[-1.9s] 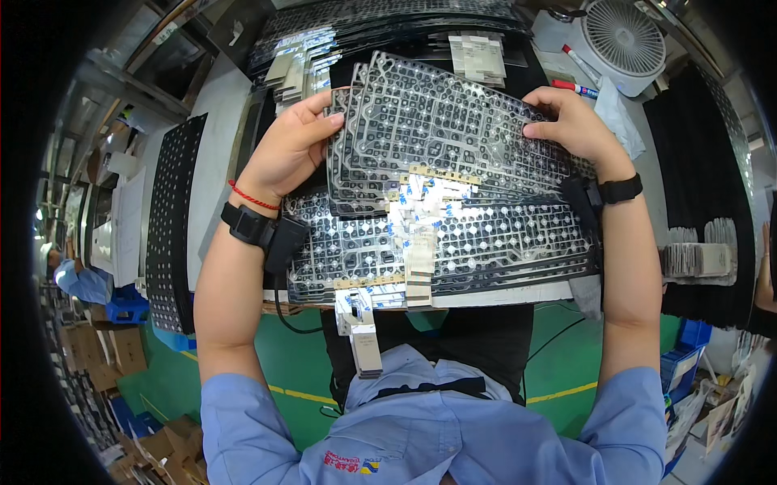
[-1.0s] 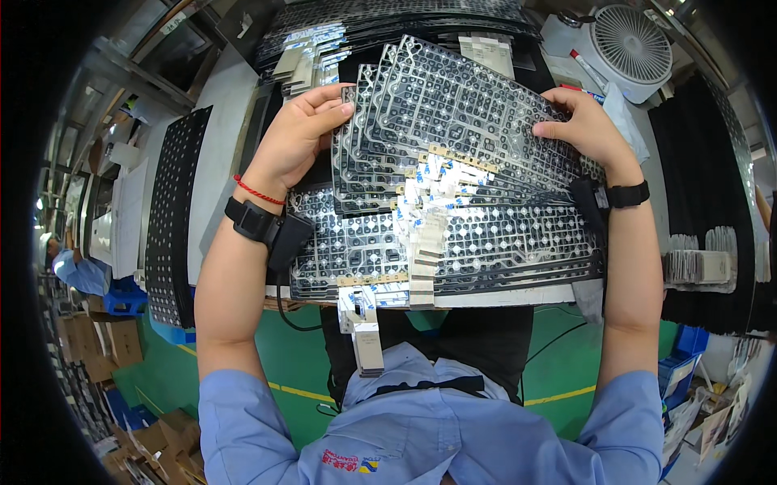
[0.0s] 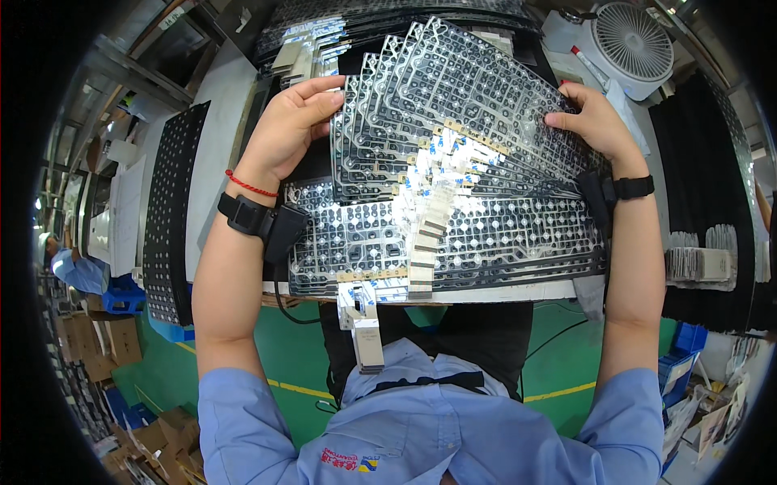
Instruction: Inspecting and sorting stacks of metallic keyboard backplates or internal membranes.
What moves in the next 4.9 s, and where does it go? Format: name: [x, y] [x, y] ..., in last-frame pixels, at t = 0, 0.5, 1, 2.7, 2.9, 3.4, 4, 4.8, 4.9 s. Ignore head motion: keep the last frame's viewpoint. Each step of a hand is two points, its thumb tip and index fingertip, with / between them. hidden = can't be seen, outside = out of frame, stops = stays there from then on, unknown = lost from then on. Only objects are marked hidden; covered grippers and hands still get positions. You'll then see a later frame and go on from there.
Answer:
bunch of keyboard membranes: [474, 119] [473, 118] [475, 116] [458, 121] [440, 107] [395, 3] stops
bunch of keyboard membranes: [452, 238] [452, 238] [452, 238] [452, 238] [452, 238] [429, 218] [424, 198] [447, 160] [449, 160]
left hand: [340, 94]/[349, 82] [335, 93]/[340, 87] [349, 104]/[355, 112] [373, 107]/[384, 112] [355, 89]/[366, 77] [237, 63]/[238, 58] [320, 98]/[343, 106] [306, 143]/[316, 142] [353, 137]/[357, 125]
right hand: [545, 120]/[551, 110] [547, 117]/[552, 110] [548, 117]/[553, 109] [517, 124]/[521, 94] [521, 102]/[527, 61] [500, 193]/[490, 151] [514, 187]/[514, 151] [520, 149]/[518, 125] [518, 148]/[516, 123]

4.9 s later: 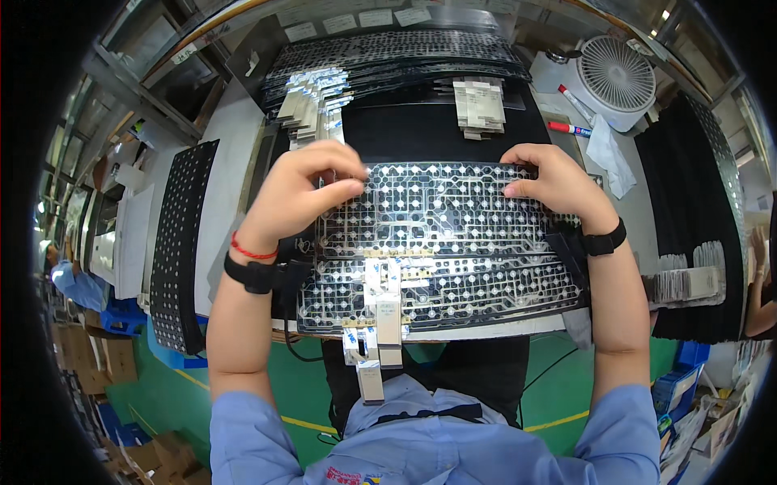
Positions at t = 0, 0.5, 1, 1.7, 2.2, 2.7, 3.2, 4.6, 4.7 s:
bunch of keyboard membranes: [444, 211] [441, 215] [446, 208] [454, 196] [452, 189] [452, 182] stops
left hand: [357, 189]/[361, 178] [301, 122]/[311, 141] [357, 299]/[346, 308] [350, 157]/[366, 133] [355, 151]/[360, 144] [350, 148]/[365, 131] stops
right hand: [509, 193]/[506, 170] [505, 195]/[502, 169] [507, 195]/[506, 169] [518, 176]/[516, 156] [520, 171]/[510, 150] [516, 170]/[513, 152] [511, 166]/[514, 154] [514, 153]/[514, 145] [512, 154]/[513, 145]

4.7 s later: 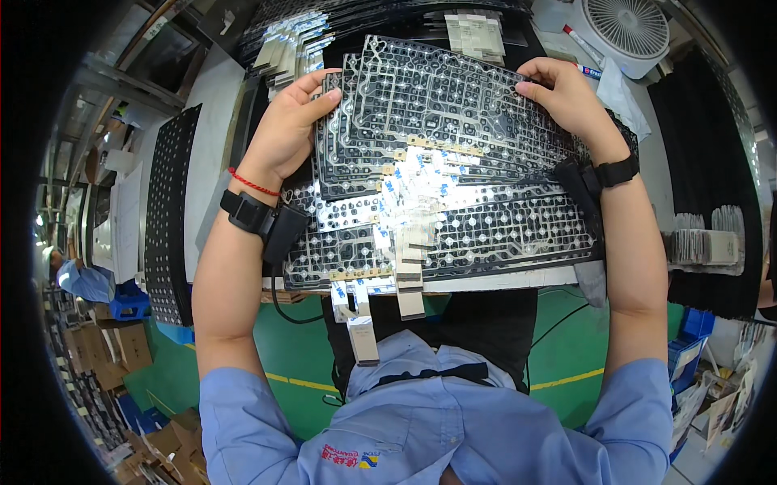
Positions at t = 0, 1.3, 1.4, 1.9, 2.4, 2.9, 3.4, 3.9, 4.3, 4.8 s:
bunch of keyboard membranes: [452, 118] [458, 104] [456, 104] [459, 103] [461, 101] [465, 100] [466, 99] [466, 102] [465, 97] [470, 89]
left hand: [337, 91]/[348, 74] [322, 76]/[342, 65] [325, 79]/[343, 66] [330, 88]/[342, 71] [333, 93]/[349, 74] [328, 92]/[340, 74] [328, 88]/[341, 73] [328, 86]/[339, 80] [326, 88]/[339, 75] [331, 90]/[350, 100]
right hand: [514, 90]/[515, 81] [522, 95]/[523, 79] [522, 96]/[523, 80] [521, 104]/[521, 75] [526, 102]/[527, 79] [532, 100]/[537, 82] [540, 96]/[544, 83] [545, 95]/[546, 79] [548, 94]/[551, 80] [554, 91]/[558, 77]

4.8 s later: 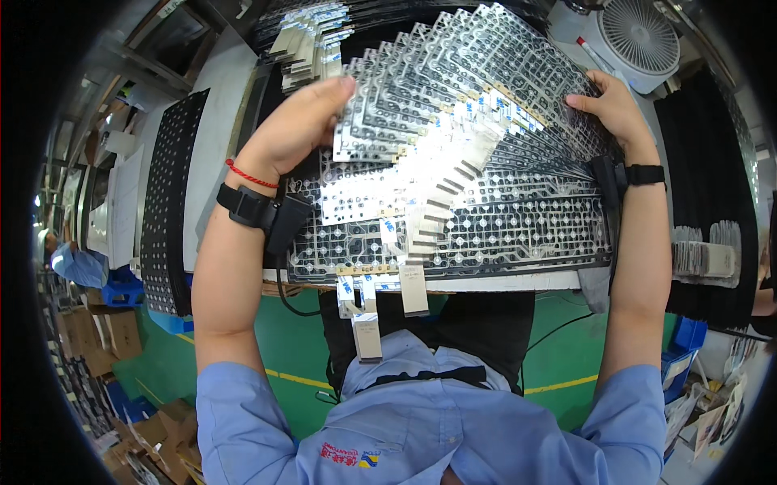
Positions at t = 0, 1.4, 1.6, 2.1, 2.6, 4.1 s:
bunch of keyboard membranes: [483, 92] outside stops
single keyboard membrane: [471, 194] [449, 226] [449, 218] [424, 150] hidden hidden
bunch of keyboard membranes: [452, 238] [452, 238] [452, 238] [452, 238] [420, 217] [435, 161]
left hand: [350, 82]/[366, 94] [240, 48]/[245, 39] [243, 48]/[249, 39] [246, 45]/[259, 37] [249, 45]/[260, 37] [330, 87]/[356, 84]
right hand: [566, 101]/[570, 88] [497, 199]/[498, 159] [501, 190]/[506, 153] [575, 168]/[580, 150] [472, 189]/[478, 151] [522, 170]/[530, 122]

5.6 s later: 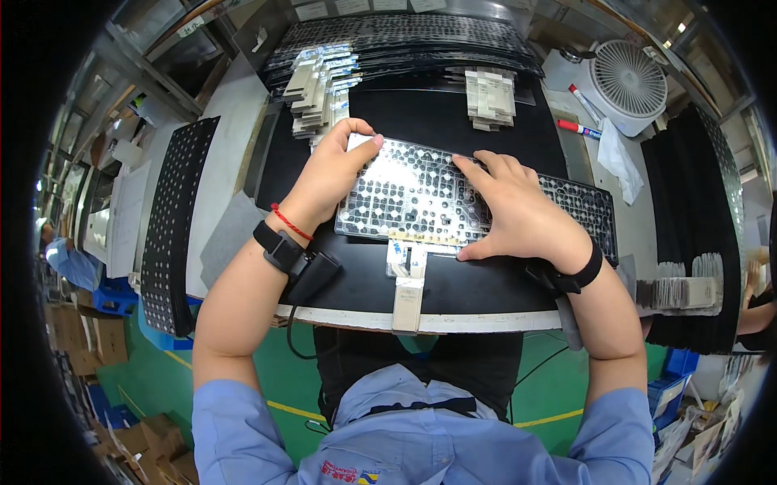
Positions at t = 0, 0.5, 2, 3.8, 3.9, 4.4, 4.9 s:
bunch of keyboard membranes: [467, 204] [470, 203] [453, 195] [453, 186] [454, 184] [454, 180] [457, 179]
left hand: [378, 144]/[379, 137] [379, 155]/[386, 131] [372, 147]/[381, 126] [367, 135]/[374, 122] [367, 134]/[374, 119] [363, 138]/[381, 121] [368, 139]/[383, 129]
right hand: [471, 253]/[461, 157] [465, 266]/[441, 224] [506, 186]/[510, 162] [520, 170]/[516, 150] [523, 170]/[519, 149] [511, 175]/[515, 146] [512, 171]/[523, 148]

